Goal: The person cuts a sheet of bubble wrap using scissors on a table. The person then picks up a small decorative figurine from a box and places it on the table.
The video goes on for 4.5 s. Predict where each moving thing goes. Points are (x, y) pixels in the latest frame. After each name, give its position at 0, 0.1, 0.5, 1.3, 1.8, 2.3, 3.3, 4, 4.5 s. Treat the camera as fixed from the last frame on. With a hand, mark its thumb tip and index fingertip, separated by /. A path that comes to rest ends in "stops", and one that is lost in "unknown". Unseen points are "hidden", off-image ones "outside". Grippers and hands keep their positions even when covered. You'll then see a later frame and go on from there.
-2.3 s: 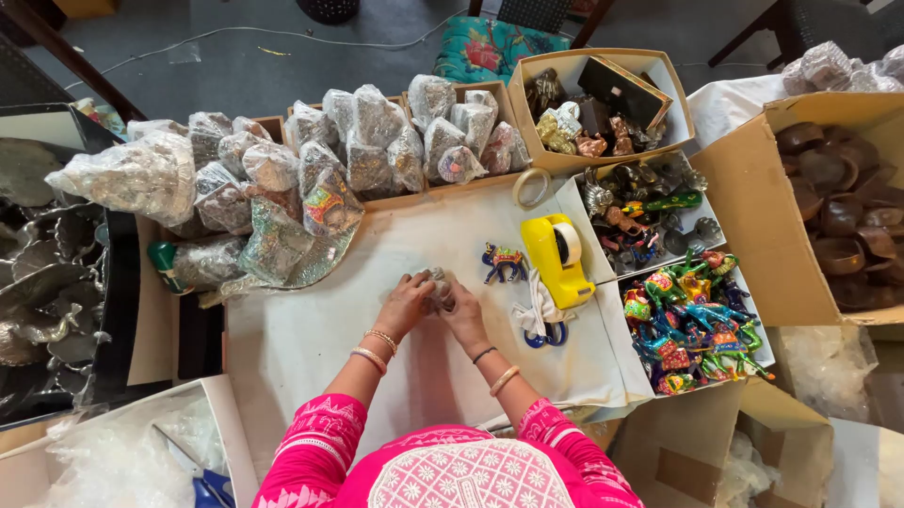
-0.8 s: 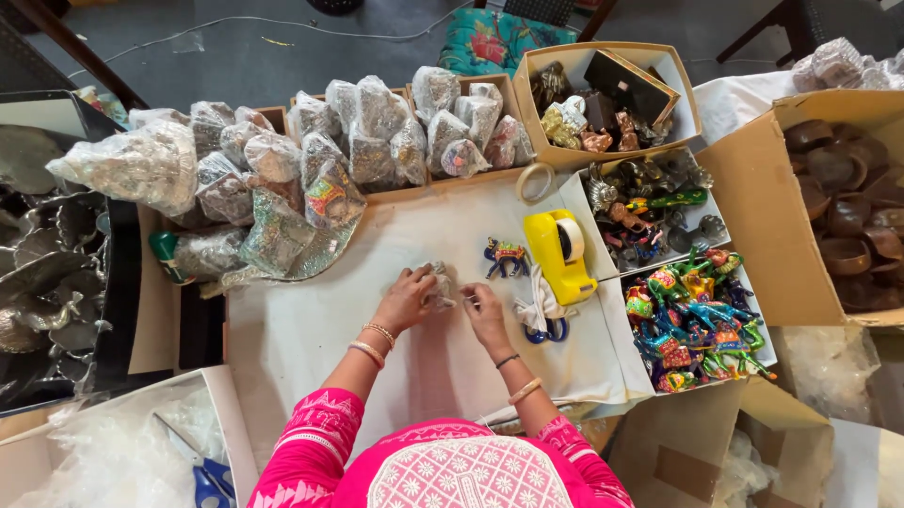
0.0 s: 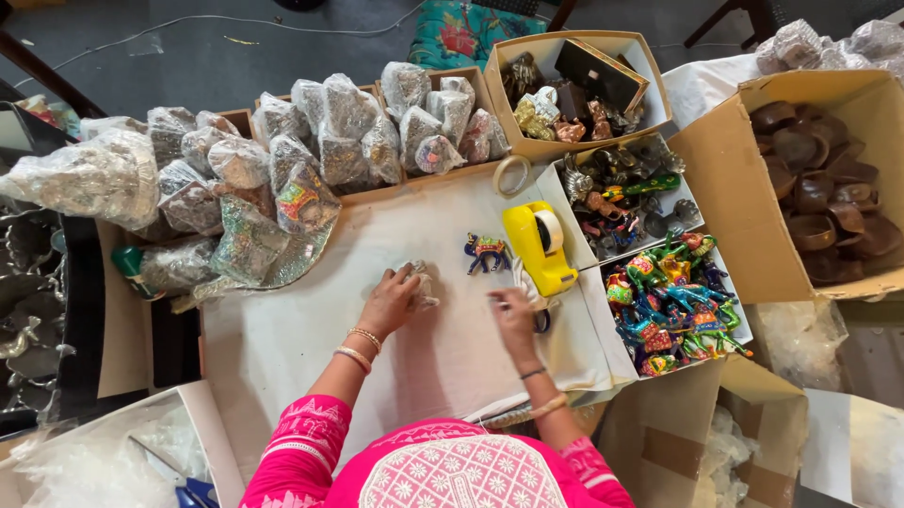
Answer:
right hand: (494, 303)/(490, 294) (470, 304)/(468, 295) (434, 293)/(438, 289) (423, 300)/(428, 285) (419, 297)/(432, 284) (420, 307)/(416, 290) (416, 298)/(426, 285) (488, 304)/(493, 293) (575, 266)/(573, 262)

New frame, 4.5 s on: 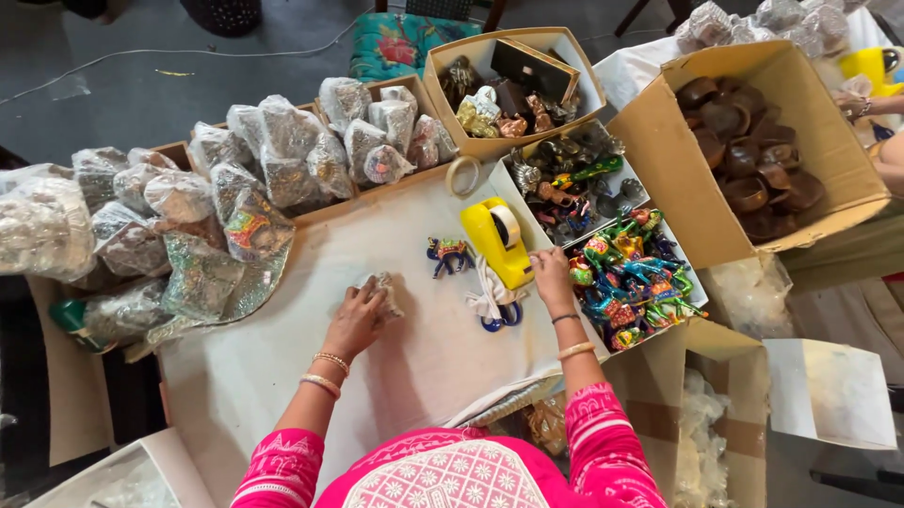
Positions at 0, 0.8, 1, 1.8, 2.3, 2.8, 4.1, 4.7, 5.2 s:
left hand: (379, 320)/(386, 290) (377, 327)/(385, 292) (376, 326)/(384, 293) (372, 325)/(384, 293) (372, 321)/(384, 290) (375, 325)/(381, 292) (370, 316)/(379, 291) (389, 327)/(365, 291) (386, 331)/(376, 293)
right hand: (534, 257)/(532, 253) (537, 254)/(540, 256) (534, 265)/(534, 265) (529, 273)/(528, 274) (475, 293)/(479, 292) (387, 284)/(391, 282) (389, 289)/(389, 283) (397, 298)/(393, 292) (387, 296)/(388, 293)

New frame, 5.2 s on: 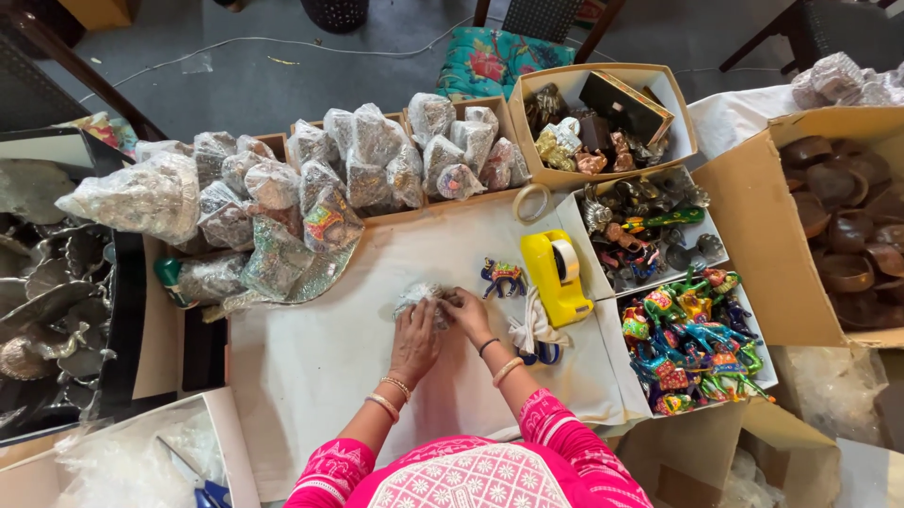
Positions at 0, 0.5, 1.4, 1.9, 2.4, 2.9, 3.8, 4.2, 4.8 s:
right hand: (441, 300)/(442, 297) (443, 304)/(442, 299) (576, 296)/(577, 295) (585, 296)/(587, 298) (574, 315)/(578, 315) (569, 331)/(576, 329) (436, 295)/(438, 296) stops

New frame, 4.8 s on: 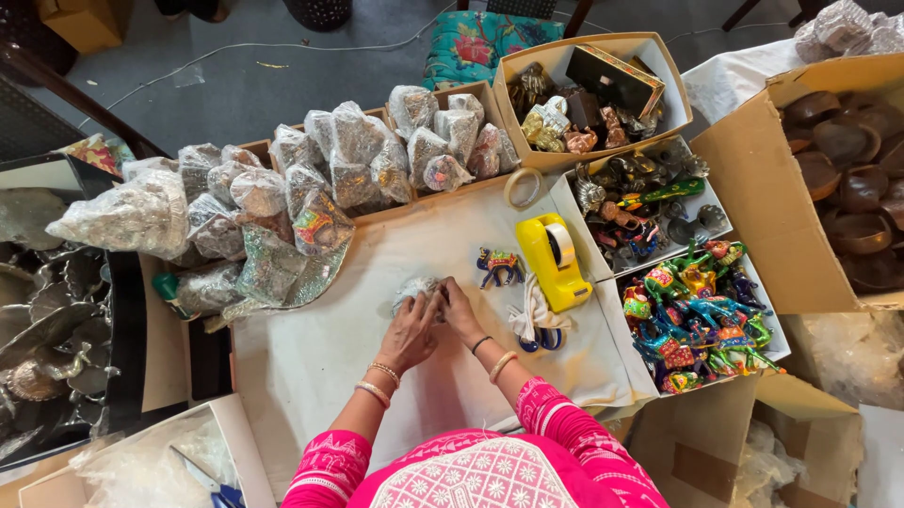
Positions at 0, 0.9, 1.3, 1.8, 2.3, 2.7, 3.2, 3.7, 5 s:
small bubble-wrapped figurine: (420, 298) (424, 300) (426, 300) (415, 304) (362, 336) (354, 331) (367, 308) (389, 243) (390, 229)
left hand: (429, 336)/(435, 291) (428, 330)/(428, 289) (426, 324)/(413, 286) (443, 326)/(392, 296) (367, 348)/(346, 328) (359, 348)/(336, 323) (367, 318)/(350, 297) (397, 255)/(383, 235) (400, 241)/(378, 219)
right hand: (436, 292)/(439, 289) (442, 303)/(443, 284) (446, 298)/(445, 285) (428, 300)/(416, 284) (425, 326)/(417, 310) (447, 335)/(438, 314) (451, 332)/(443, 313) (454, 327)/(445, 310) (458, 326)/(450, 309)

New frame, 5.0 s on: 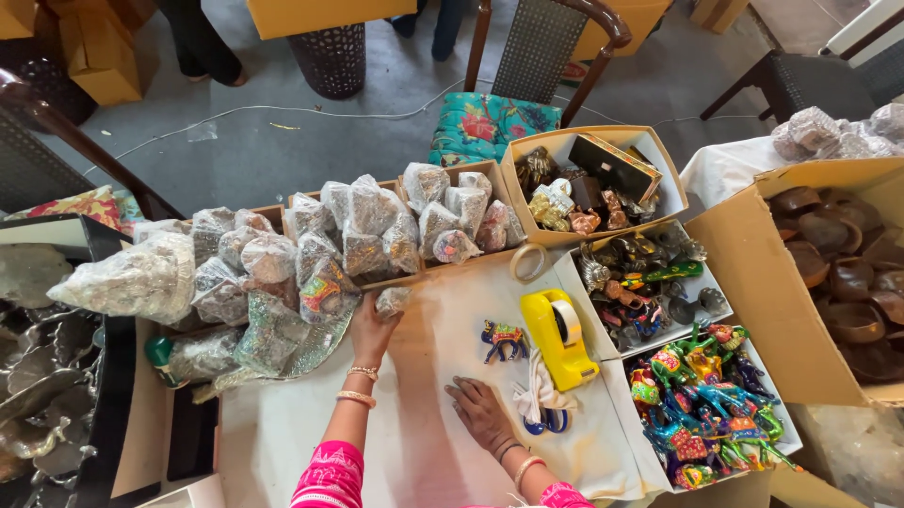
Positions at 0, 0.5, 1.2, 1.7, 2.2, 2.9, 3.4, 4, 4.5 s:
small bubble-wrapped figurine: (391, 301) (388, 270) (382, 266) (366, 267) stops
white cloth rag: (540, 391) (540, 391) (540, 391) (540, 391) (540, 391) (540, 391) (540, 391) (523, 389) (541, 353)
left hand: (402, 313)/(381, 290) (389, 283)/(376, 255) (367, 272)/(360, 246) (366, 282)/(354, 256) (433, 431)/(421, 392) outside/(342, 479) (381, 485)/(352, 449) (391, 463)/(369, 414) (384, 467)/(374, 425)
right hand: (456, 405)/(448, 386) (455, 405)/(449, 387) (455, 406)/(447, 386) (454, 405)/(445, 387) (452, 403)/(445, 385) (452, 407)/(444, 389) (449, 412)/(439, 394) (520, 399)/(527, 374) (559, 350)/(552, 346)

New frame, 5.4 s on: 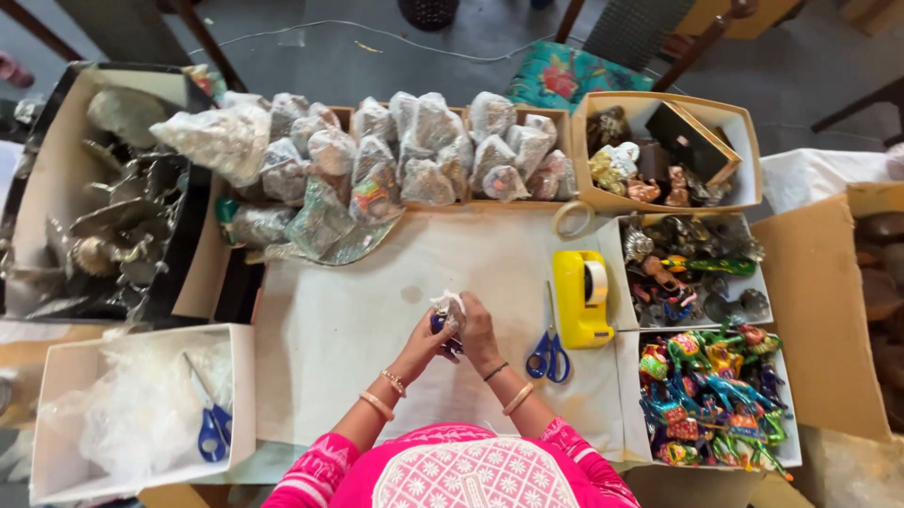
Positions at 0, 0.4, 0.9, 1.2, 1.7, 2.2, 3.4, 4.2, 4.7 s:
blue painted camel figurine: (445, 329) (429, 318) (503, 294) (522, 280) (507, 274) (516, 284) stops
white cloth rag: (448, 305) (447, 309) (523, 287) (544, 272) (499, 279) hidden (482, 329) stops
clear bubble wrap sheet: hidden hidden hidden hidden (231, 348) (233, 353) (237, 356) (252, 344) (294, 309)
left hand: (453, 324)/(453, 309) (436, 311)/(437, 311) (418, 336)/(418, 324) (273, 360)/(274, 355) (250, 363)/(244, 351) (194, 380)/(197, 379) (257, 384)/(221, 366) (258, 372)/(235, 359) (251, 379)/(225, 365)
right hand: (453, 302)/(458, 298) (454, 310)/(446, 307) (527, 278)/(521, 285) (544, 265)/(553, 270) (503, 278)/(511, 272) (474, 304)/(483, 283) (254, 334)/(250, 326) (273, 344)/(267, 325) (318, 260)/(323, 268)

